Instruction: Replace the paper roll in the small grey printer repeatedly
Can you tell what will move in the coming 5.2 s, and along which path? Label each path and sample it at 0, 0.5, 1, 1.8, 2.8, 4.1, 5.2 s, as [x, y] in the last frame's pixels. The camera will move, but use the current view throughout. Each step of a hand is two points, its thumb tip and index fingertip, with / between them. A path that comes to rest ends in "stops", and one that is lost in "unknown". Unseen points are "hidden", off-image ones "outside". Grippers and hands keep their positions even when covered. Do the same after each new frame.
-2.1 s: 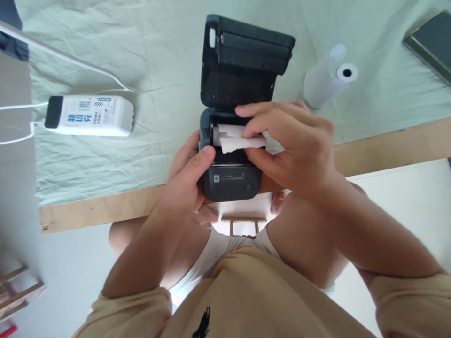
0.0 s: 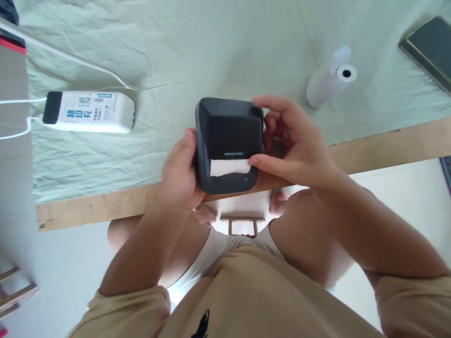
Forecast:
small grey printer: [229, 146] [231, 146] [237, 152] [233, 149] stops
thin paper roll with wide black core: hidden [237, 144] [241, 146] [289, 113] stops
thick paper roll with narrow core: [330, 83] [330, 83] [330, 83] [330, 83] [328, 89] [274, 124] hidden
left hand: [187, 117]/[209, 135] [193, 113]/[224, 132] [224, 133]/[234, 137] [215, 130]/[224, 139] [216, 132]/[224, 141] [216, 132]/[222, 142] [234, 167]/[218, 128]
right hand: [247, 162]/[246, 106] [287, 101]/[290, 82] [251, 152]/[232, 129] [269, 132]/[283, 92] [323, 107]/[335, 75] [266, 146]/[267, 120] [291, 137]/[292, 143]

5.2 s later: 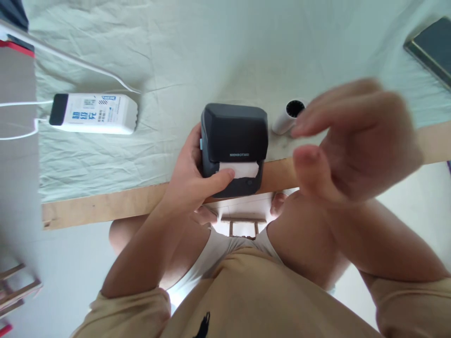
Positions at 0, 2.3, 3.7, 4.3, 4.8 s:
thin paper roll with wide black core: [289, 116] [289, 116] [251, 130] [234, 146] hidden
left hand: [235, 169]/[220, 130] [223, 131]/[232, 133] [222, 133]/[229, 132] [241, 166]/[229, 134] [227, 168]/[226, 138]

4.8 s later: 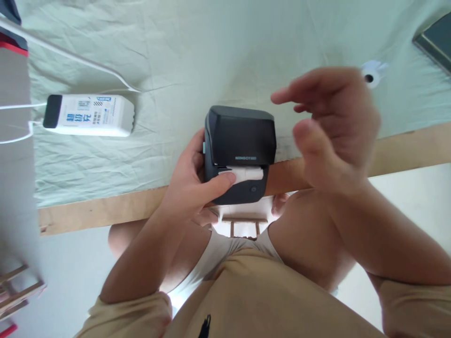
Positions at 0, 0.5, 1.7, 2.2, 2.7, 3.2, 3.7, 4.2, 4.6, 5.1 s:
thin paper roll with wide black core: hidden hidden [243, 144] [247, 154] [359, 82] [301, 111] [296, 113] stops
thick paper roll with narrow core: [369, 77] [369, 77] [369, 77] [369, 77] [369, 77] [369, 77] [369, 77] [358, 92] hidden [248, 137]
left hand: [227, 173]/[225, 140] [230, 151]/[222, 133] [212, 130]/[228, 133] [233, 144]/[236, 142] [218, 133]/[223, 133] [219, 130]/[219, 135] [229, 128]/[229, 130] [226, 132]/[225, 138] stops
right hand: [295, 126]/[285, 94] [247, 156]/[245, 110] [310, 99]/[313, 99] [255, 156]/[243, 142] [320, 103]/[325, 68] [279, 131]/[288, 101] [336, 101]/[392, 37] [328, 108]/[342, 70] [321, 119]/[365, 61] [257, 130]/[252, 144]

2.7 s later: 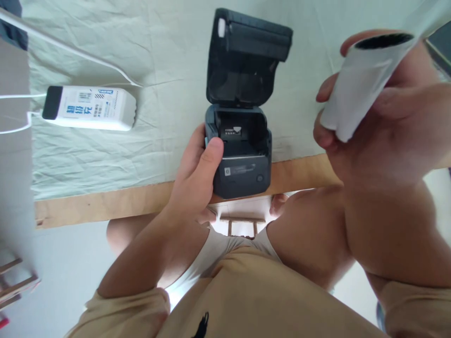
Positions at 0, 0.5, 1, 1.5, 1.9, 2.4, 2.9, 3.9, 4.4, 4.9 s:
small grey printer: [239, 150] [239, 149] [249, 149] [243, 155] [243, 154] [243, 154] [241, 153] [241, 149] stops
thin paper roll with wide black core: [365, 83] [304, 111] [299, 113] stops
thick paper roll with narrow core: [356, 92] [356, 92] [356, 92] [359, 94] hidden [251, 134] [248, 152] hidden hidden hidden
left hand: [221, 130]/[226, 131] [222, 127]/[222, 132] [233, 125]/[232, 128] [230, 129]/[228, 135] [228, 128]/[228, 133] [230, 127]/[231, 134] [249, 164]/[232, 131] [249, 138]/[230, 137] [250, 150]/[239, 131] [260, 162]/[235, 134]
right hand: [325, 103]/[331, 68] [282, 131]/[292, 101] [339, 103]/[397, 41] [330, 110]/[346, 73] [326, 119]/[371, 62] [260, 129]/[255, 142] [275, 145]/[274, 138] [246, 145]/[292, 156] [258, 140]/[291, 160] [252, 139]/[288, 156]

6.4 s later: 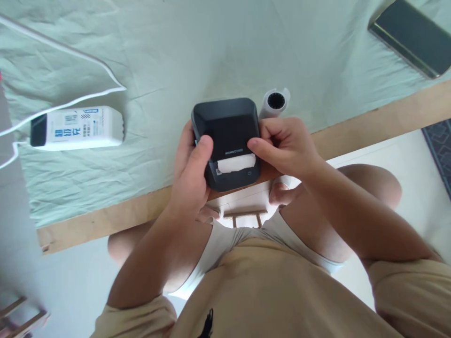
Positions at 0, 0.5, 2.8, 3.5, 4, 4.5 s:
thin paper roll with wide black core: [273, 105] [273, 105] [273, 107] [274, 115] [276, 112] [266, 105]
left hand: [206, 127]/[216, 121] [178, 123]/[204, 127] [203, 122]/[222, 132] [212, 123]/[223, 131] [207, 122]/[221, 131] [210, 124]/[219, 133]
right hand: [242, 145]/[279, 151] [240, 141]/[272, 150] [264, 123]/[269, 92] [265, 127]/[259, 102] [267, 131]/[260, 96] [253, 127]/[257, 101]

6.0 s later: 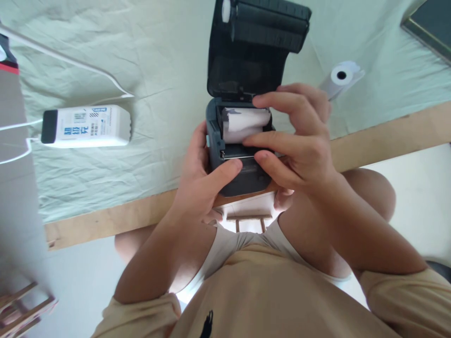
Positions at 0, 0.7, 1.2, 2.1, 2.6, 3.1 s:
thin paper roll with wide black core: [247, 124] [244, 144] [248, 151] hidden hidden hidden
left hand: [241, 155]/[224, 126] [239, 149]/[226, 130] [252, 163]/[222, 120] [233, 137]/[234, 135] [204, 117]/[224, 133] [199, 119]/[218, 131]
right hand: [256, 152]/[247, 143] [264, 187]/[254, 173] [308, 124]/[312, 51] [247, 150]/[249, 98] [248, 146]/[246, 100] unknown

